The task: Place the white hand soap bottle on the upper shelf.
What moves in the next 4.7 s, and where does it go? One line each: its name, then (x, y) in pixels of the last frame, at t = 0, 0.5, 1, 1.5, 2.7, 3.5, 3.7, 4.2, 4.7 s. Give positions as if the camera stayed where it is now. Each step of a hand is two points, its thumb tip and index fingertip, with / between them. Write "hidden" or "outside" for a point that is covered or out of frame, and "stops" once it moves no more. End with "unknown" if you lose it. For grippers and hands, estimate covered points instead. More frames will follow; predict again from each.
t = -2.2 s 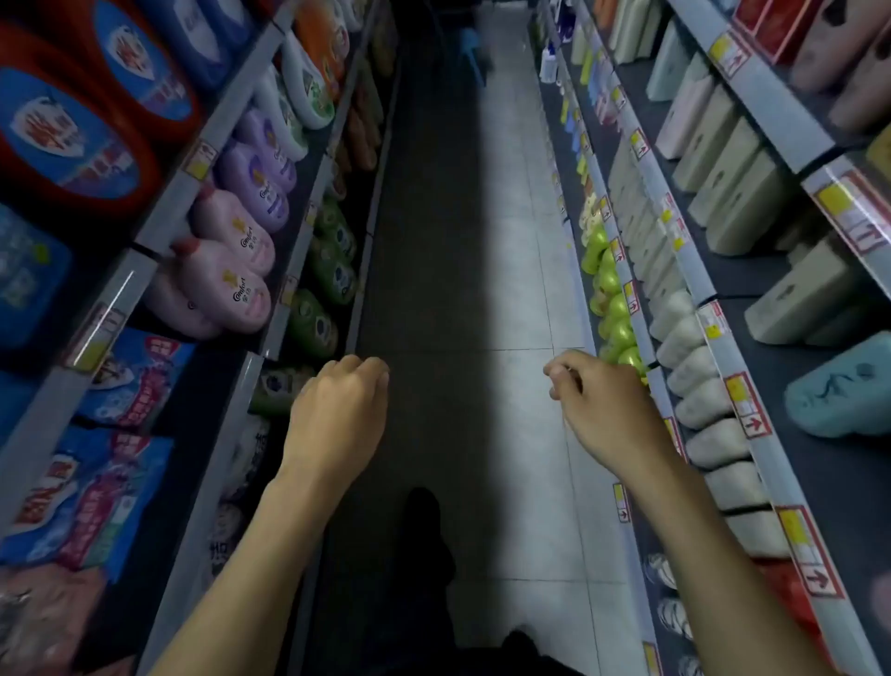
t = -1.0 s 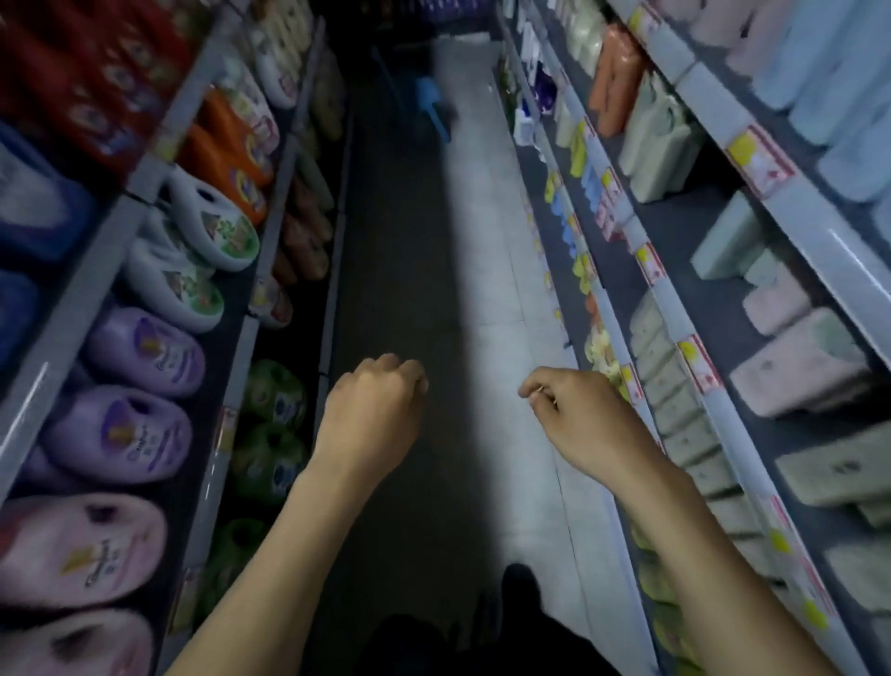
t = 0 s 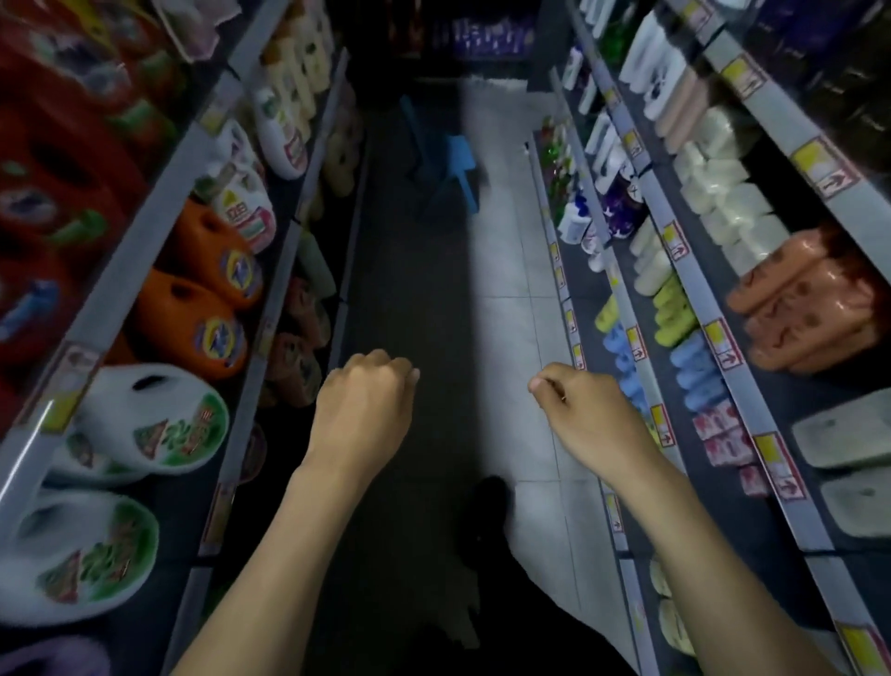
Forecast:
left hand: (410, 371)/(398, 387) (426, 161)/(419, 172) (390, 57)/(393, 64) (426, 5)/(432, 9) outside outside outside (552, 80)/(550, 81) (547, 69)/(546, 70)
right hand: (538, 380)/(536, 398) (507, 172)/(503, 183) (471, 62)/(464, 72) (496, 24)/(487, 24) outside outside outside/(577, 1) (561, 84)/(564, 93) (549, 74)/(554, 76)

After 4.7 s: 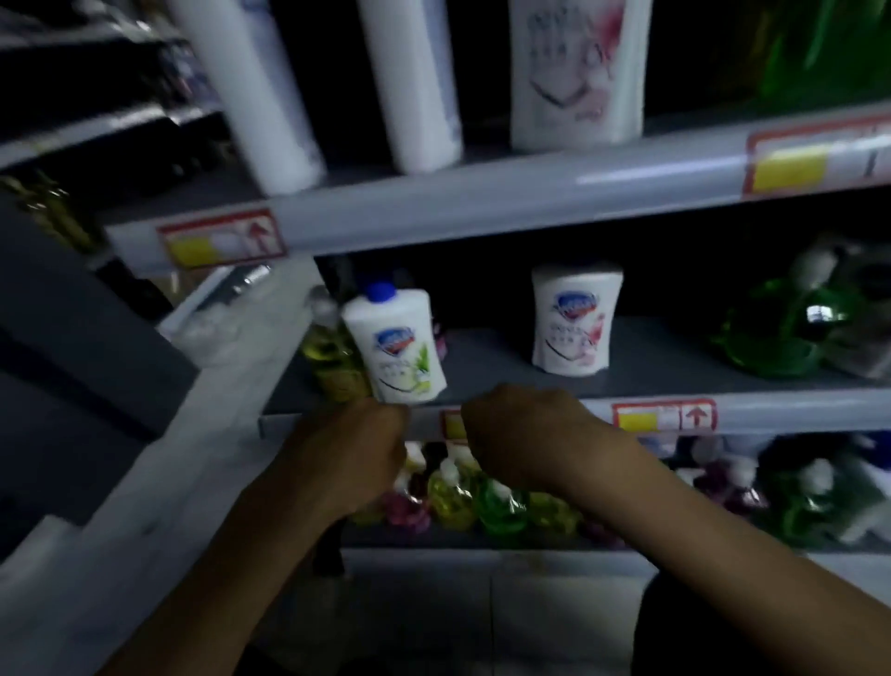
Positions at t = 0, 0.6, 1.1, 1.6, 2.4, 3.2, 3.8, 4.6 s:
white pump soap bottle with pink flower label: (253, 86) (253, 86) (236, 77) (168, 96) (100, 103) (91, 89) (91, 89) (114, 111)
white pump soap bottle with pink flower label: (415, 77) (415, 77) (415, 77) (415, 77) (415, 77) (415, 77) (351, 54) (291, 81)
left hand: (405, 436)/(399, 440) (133, 158)/(156, 175) (114, 125)/(126, 108) (108, 167)/(82, 121) (103, 168)/(56, 124) (215, 57)/(227, 8) (324, 83)/outside (185, 169)/(34, 100)
right hand: (473, 428)/(463, 411) (258, 119)/(247, 43) (222, 150)/(257, 50) (197, 170)/(190, 113) (161, 189)/(155, 123) (344, 70)/outside (351, 114)/(347, 54) (284, 119)/(304, 66)

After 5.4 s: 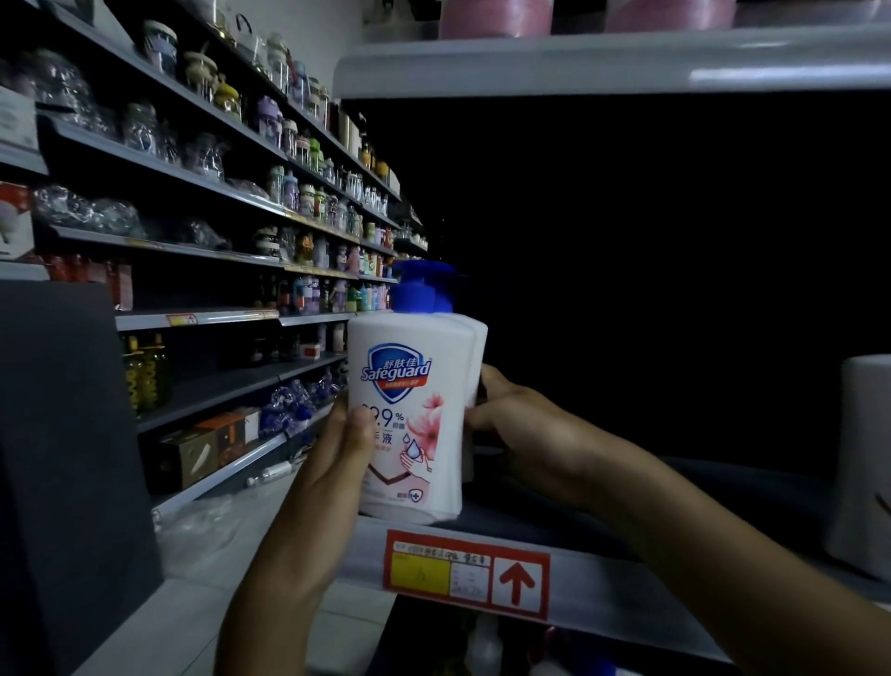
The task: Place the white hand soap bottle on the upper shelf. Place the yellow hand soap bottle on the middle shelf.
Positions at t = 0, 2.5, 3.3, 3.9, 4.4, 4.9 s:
white pump soap bottle with pink flower label: (863, 460) (677, 428) (539, 391) (503, 370) stops
white pump soap bottle with green aloe label: (588, 662) (588, 662) (588, 662) (588, 662) outside outside
left hand: (332, 401)/(345, 399) (678, 497)/(642, 392) (566, 480)/(553, 424) (573, 597)/(596, 624) outside/(540, 647) outside
right hand: (444, 419)/(433, 372) (694, 540)/(706, 430) (548, 470)/(573, 403) outside outside outside

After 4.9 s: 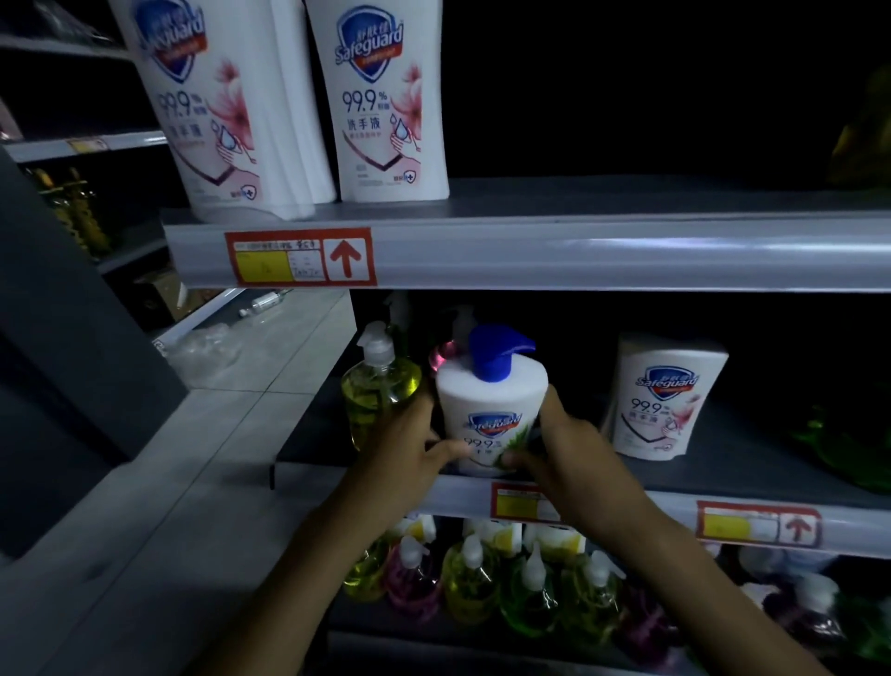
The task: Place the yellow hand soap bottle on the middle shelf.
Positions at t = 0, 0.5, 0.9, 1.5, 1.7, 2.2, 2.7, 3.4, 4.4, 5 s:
white pump soap bottle with pink flower label: (209, 95) (209, 95) (209, 95) (209, 95) (209, 95) (218, 99) (239, 188) stops
white pump soap bottle with green aloe label: (490, 407) (566, 347) (565, 6) (404, 88) (398, 86) (363, 92) (372, 182) stops
yellow hand soap pump bottle: (380, 394) (380, 394) (380, 394) (380, 394) (380, 394) (380, 394) (380, 394) (375, 406) (349, 407) (351, 410)
pink-purple hand soap pump bottle: (445, 358) (445, 358) (445, 358) (445, 358) (445, 358) (445, 358) (445, 358) (516, 385) (562, 395) (562, 395)
green hand soap pump bottle: hidden hidden hidden hidden hidden hidden hidden (402, 361) (420, 362) (460, 383)
left hand: (472, 441)/(454, 407) (526, 388)/(493, 274) (423, 73)/outside (343, 149)/(306, 53) (284, 131)/(252, 56) (246, 173)/(126, 82) (267, 387)/(268, 380) (412, 417)/(371, 359) (344, 431)/(326, 360) (276, 408)/(287, 378)
right hand: (503, 456)/(516, 394) (553, 415)/(568, 336) (516, 146)/(575, 1) (406, 135)/(416, 79) (391, 148)/(414, 87) (339, 181)/(376, 74) (477, 389)/(462, 384) (492, 395)/(515, 379) (393, 379)/(432, 388) (386, 428)/(397, 349)

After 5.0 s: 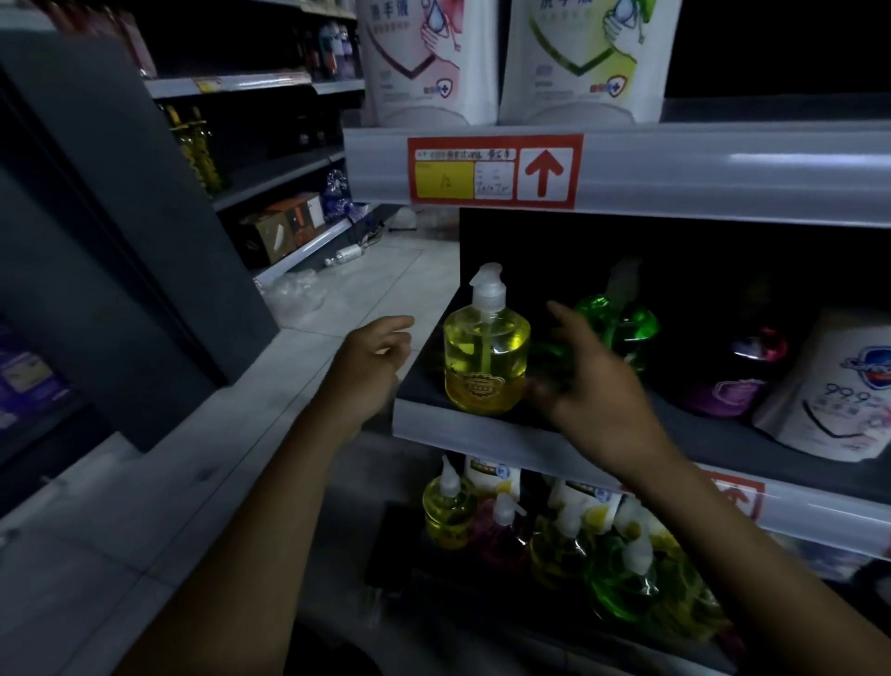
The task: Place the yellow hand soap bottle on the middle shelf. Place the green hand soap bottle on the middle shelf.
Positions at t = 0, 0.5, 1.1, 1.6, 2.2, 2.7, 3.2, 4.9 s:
yellow hand soap pump bottle: (486, 355) (443, 349) (444, 343) (444, 343) (443, 345) (529, 355) (543, 354) (639, 350)
green hand soap pump bottle: (614, 334) (614, 334) (614, 334) (614, 334) (614, 334) (604, 336) (523, 289) (435, 341)
left hand: (404, 345)/(414, 317) (396, 368)/(417, 322) (344, 424)/(355, 407) (411, 517)/(412, 498) (417, 382)/(413, 324) (487, 356)/(504, 322) (525, 302)/(529, 303) (558, 590)/(567, 571)
right hand: (523, 379)/(542, 296) (455, 385)/(483, 297) (458, 476)/(454, 472) (453, 496)/(458, 475) (523, 375)/(514, 348) (627, 356)/(623, 334) (517, 346)/(546, 299) unknown

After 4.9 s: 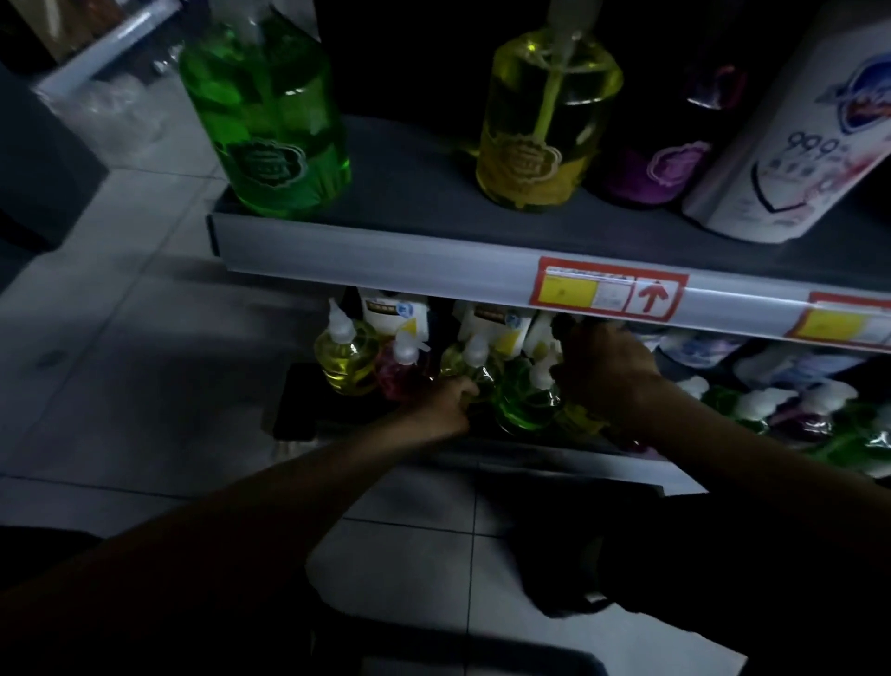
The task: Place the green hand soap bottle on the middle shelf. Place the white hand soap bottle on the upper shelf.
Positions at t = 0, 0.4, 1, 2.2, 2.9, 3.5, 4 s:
green hand soap pump bottle: (267, 119) (267, 119) (267, 119) (265, 86) (283, 138) (290, 141) (271, 113)
green hand soap pump bottle: (529, 397) (533, 399) (576, 394) (437, 21) (403, 96) (411, 134) (408, 117)

